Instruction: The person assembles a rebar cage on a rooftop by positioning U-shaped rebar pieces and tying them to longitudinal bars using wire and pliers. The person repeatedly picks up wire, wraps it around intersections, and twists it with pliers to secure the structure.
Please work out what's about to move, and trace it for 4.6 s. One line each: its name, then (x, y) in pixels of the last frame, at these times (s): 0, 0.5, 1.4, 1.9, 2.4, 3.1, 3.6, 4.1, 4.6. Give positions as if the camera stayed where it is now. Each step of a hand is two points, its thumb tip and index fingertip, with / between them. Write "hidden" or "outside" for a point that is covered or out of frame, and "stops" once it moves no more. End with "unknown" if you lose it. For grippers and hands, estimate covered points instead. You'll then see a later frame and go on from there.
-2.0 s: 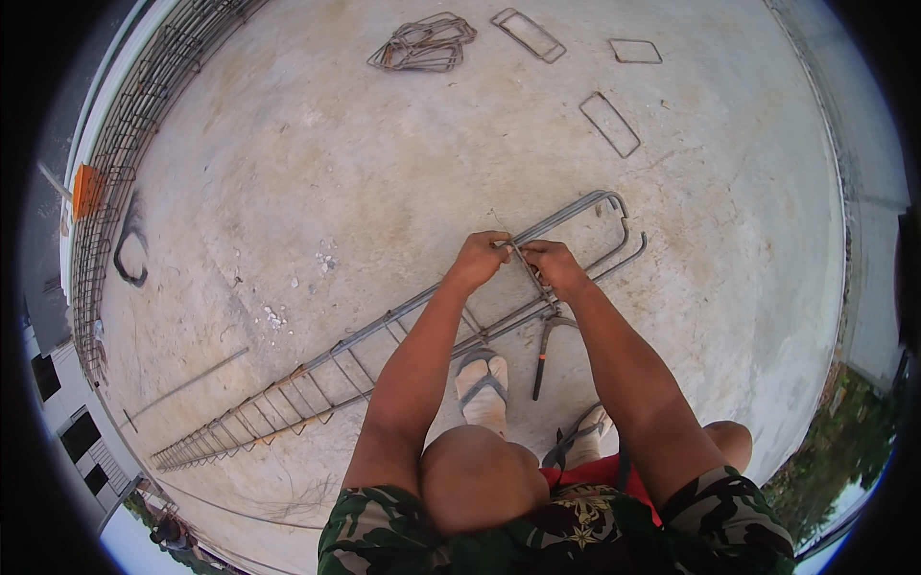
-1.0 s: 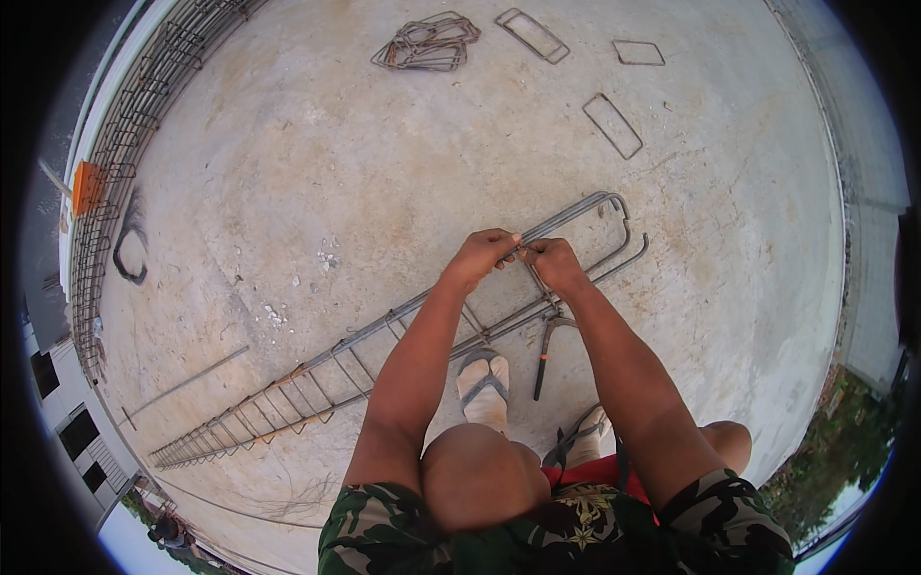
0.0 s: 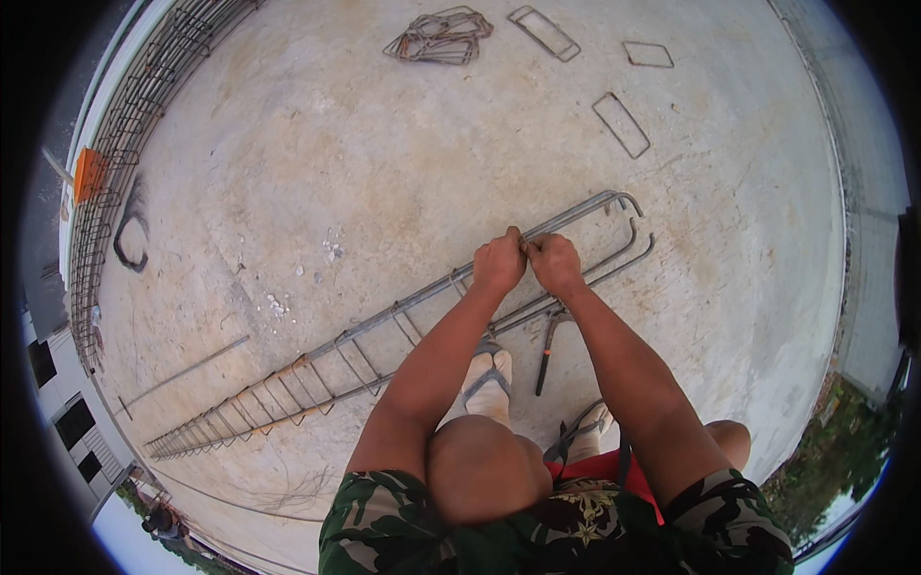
long rebar cage: (371, 349) (370, 351) (370, 351) (331, 365) (298, 400) stops
single thin tie wire: (525, 246) (520, 242) (518, 244) (630, 222) (683, 258) (677, 295) (680, 294) (656, 278) (630, 291)
left hand: (521, 248)/(513, 243) (516, 236)/(504, 226) (513, 233)/(514, 230) (510, 254)/(517, 225) (544, 204)/(534, 161) (550, 316)/(535, 277) (525, 345)/(502, 304) (518, 345)/(490, 308) (514, 365)/(486, 326)
right hand: (527, 246)/(533, 254) (526, 247)/(533, 254) (522, 250)/(531, 252) (575, 254)/(574, 252) (640, 266)/(636, 264) (643, 301)/(650, 300) (661, 310)/(657, 304) (676, 293)/(665, 290) (647, 308)/(640, 300)

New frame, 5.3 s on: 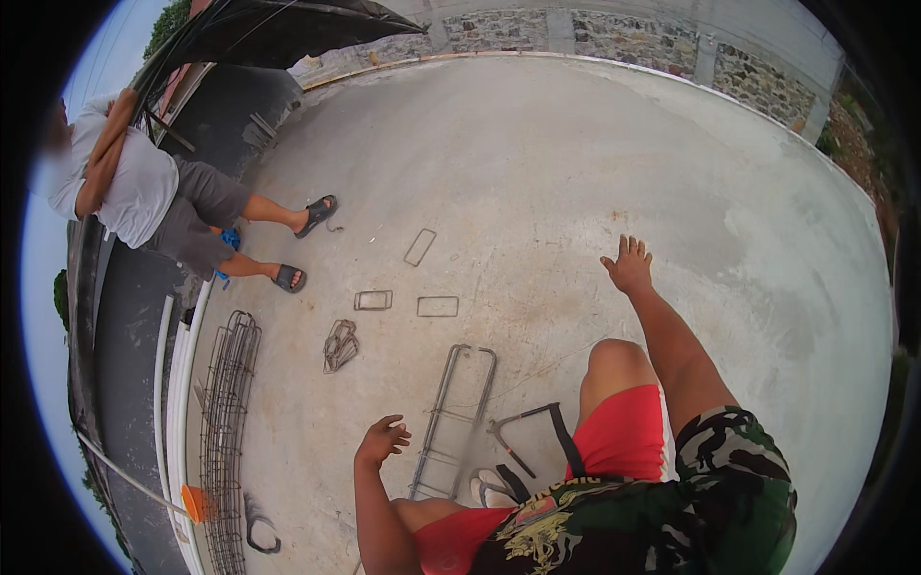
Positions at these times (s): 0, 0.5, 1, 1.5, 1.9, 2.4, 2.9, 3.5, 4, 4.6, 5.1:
long rebar cage: (443, 446) (443, 446) (443, 446) (443, 446) (443, 446) (443, 446) (375, 494) stops
single thin tie wire: hidden hidden hidden (518, 396) (518, 396) (518, 396) (518, 396) (518, 396) (518, 396) (518, 396) (495, 401)
left hand: (404, 426)/(403, 419) (398, 413)/(399, 406) (395, 421)/(395, 414) (394, 407)/(398, 412) (345, 453)/(348, 450) (427, 428)/(422, 426) (441, 410)/(440, 407) stops
right hand: (604, 260)/(626, 236) (732, 317)/(760, 316) (409, 388)/(402, 362) (515, 389)/(516, 374) (499, 369)/(504, 367) (478, 334)/(487, 333) (484, 346)/(492, 356) (484, 346)/(500, 356) (469, 346)/(483, 341) (463, 345)/(469, 343) (450, 408)/(455, 405)

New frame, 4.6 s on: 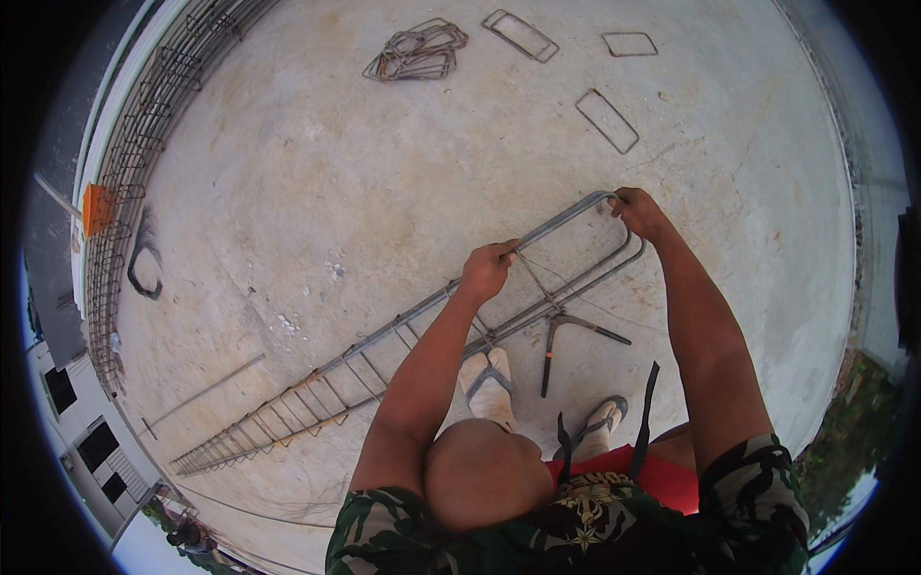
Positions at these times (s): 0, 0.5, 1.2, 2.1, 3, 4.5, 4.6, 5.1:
long rebar cage: (371, 364) (378, 368) (335, 377) (342, 387) (334, 409) (325, 377) stops
black-handled pliers: (564, 331) (564, 331) (564, 331) (564, 331) (614, 343) (519, 182) (521, 183) (532, 194)
single thin tie wire: (597, 306) (575, 283) (597, 174) (552, 138) (589, 137) (639, 156) (637, 155) (628, 137)
right hand: (611, 199)/(614, 199) (541, 263)/(544, 260) (511, 238)/(513, 235) (555, 338)/(576, 303) (613, 356)/(612, 351) (532, 245)/(531, 213) (537, 248)/(537, 216) (550, 240)/(540, 204)

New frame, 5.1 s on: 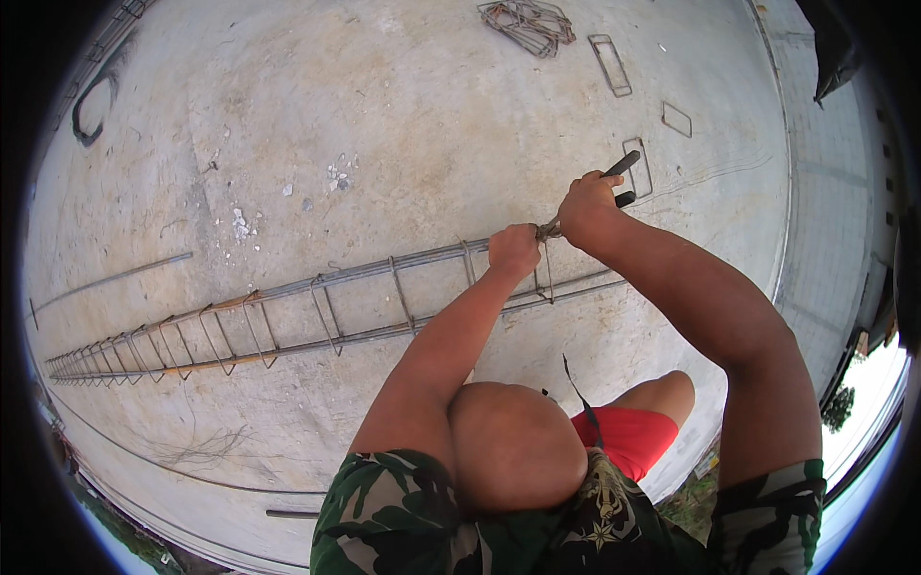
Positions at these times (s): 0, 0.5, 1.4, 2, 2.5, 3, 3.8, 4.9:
long rebar cage: (328, 309) (327, 308) (350, 309) (334, 309) stops
black-handled pliers: (590, 197) (592, 203) (587, 200) (587, 233) (590, 239) (586, 210) (594, 239) (596, 234)
single thin tie wire: (665, 191) (673, 228) (651, 314) (650, 308) (670, 298) (709, 305) hidden hidden
left hand: (537, 241)/(533, 239) (532, 241)/(532, 238) (534, 242)/(527, 241) (534, 242)/(530, 242) (534, 243)/(530, 243) (531, 242)/(527, 243) (537, 243)/(530, 242) (600, 243)/(598, 214)
right hand: (588, 241)/(586, 208) (589, 238)/(589, 224) (590, 210)/(569, 194) (606, 244)/(617, 240) (622, 267)/(622, 256) (608, 201)/(597, 183) (626, 262)/(635, 259) (621, 242)/(623, 241)

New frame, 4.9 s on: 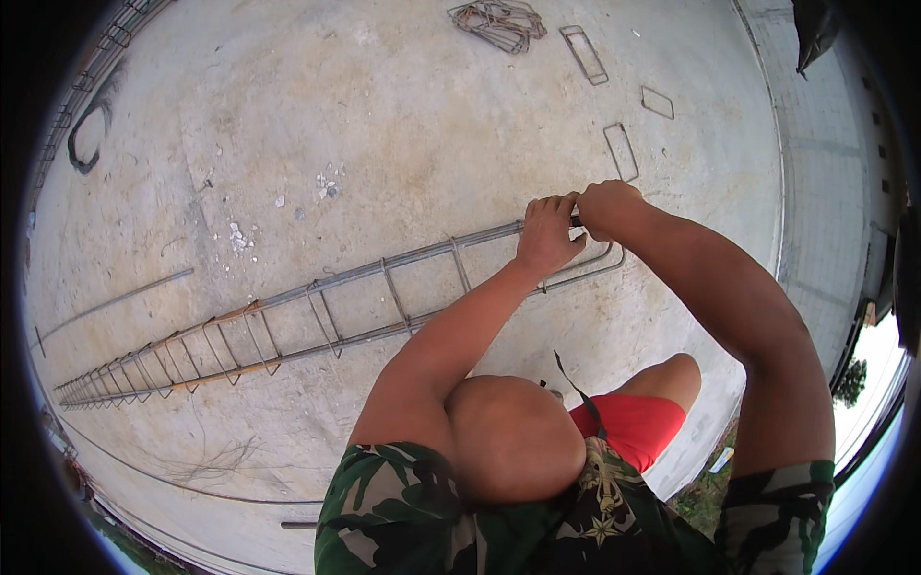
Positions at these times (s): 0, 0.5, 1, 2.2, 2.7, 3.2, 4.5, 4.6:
black-handled pliers: (576, 218) (572, 208) (572, 218) (483, 316) (460, 305) (474, 25) stops
single thin tie wire: hidden (698, 179) hidden (467, 407) (202, 438) (357, 468) (197, 454) (200, 447)
left hand: (581, 228)/(575, 198) (579, 219)/(570, 191) (583, 236)/(579, 196) (446, 427)/(427, 423) (286, 554)/(286, 544) (344, 503)/(343, 492) (239, 469)/(245, 469) (239, 469)/(247, 471)
right hand: (602, 224)/(603, 222) (594, 206)/(596, 190) (605, 232)/(604, 210) (549, 340)/(540, 338) (514, 345)/(510, 330) (423, 490)/(395, 488) (198, 484)/(205, 465) (200, 474)/(209, 455)

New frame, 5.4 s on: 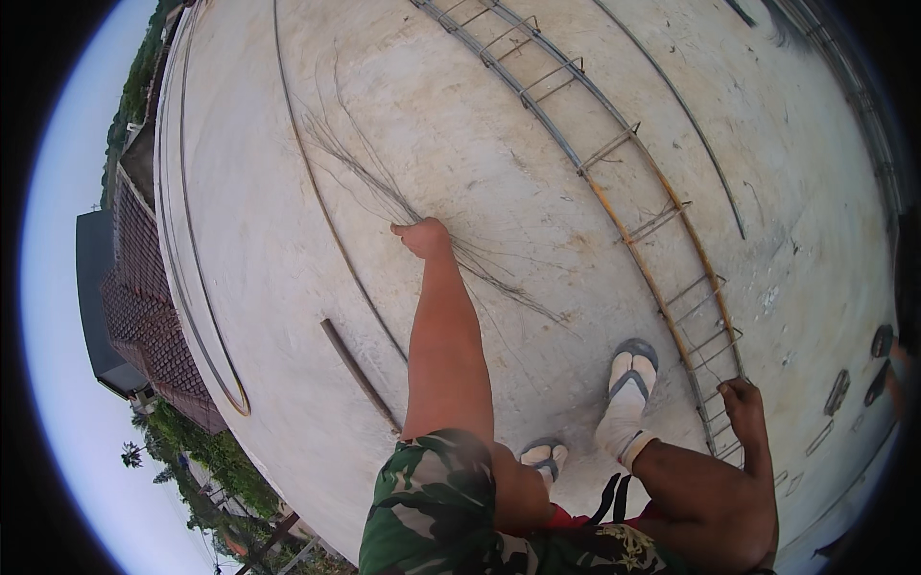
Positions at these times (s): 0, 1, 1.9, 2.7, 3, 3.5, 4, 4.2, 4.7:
single thin tie wire: (717, 377) (707, 387) (710, 343) (715, 286) (643, 41) (639, 96) (704, 348) (672, 400) (611, 475)
bundle of thin tie wires: (414, 218) (426, 242) (363, 266) (122, 271) (158, 276) (196, 184) hidden hidden hidden
left hand: (429, 220)/(394, 228) (436, 247)/(435, 250) (377, 289)/(377, 291) (128, 295)/(142, 298) (160, 278)/(172, 280) (198, 211)/(176, 213) (530, 5)/outside (661, 87)/(677, 83) (615, 139)/(628, 131)
right hand: (724, 389)/(721, 393) (716, 396)/(712, 397) (718, 347)/(718, 348) (724, 282)/(721, 289) (652, 46)/(655, 53) (644, 93)/(651, 102) (698, 366)/(692, 370) (552, 499)/(546, 496) (603, 476)/(606, 473)

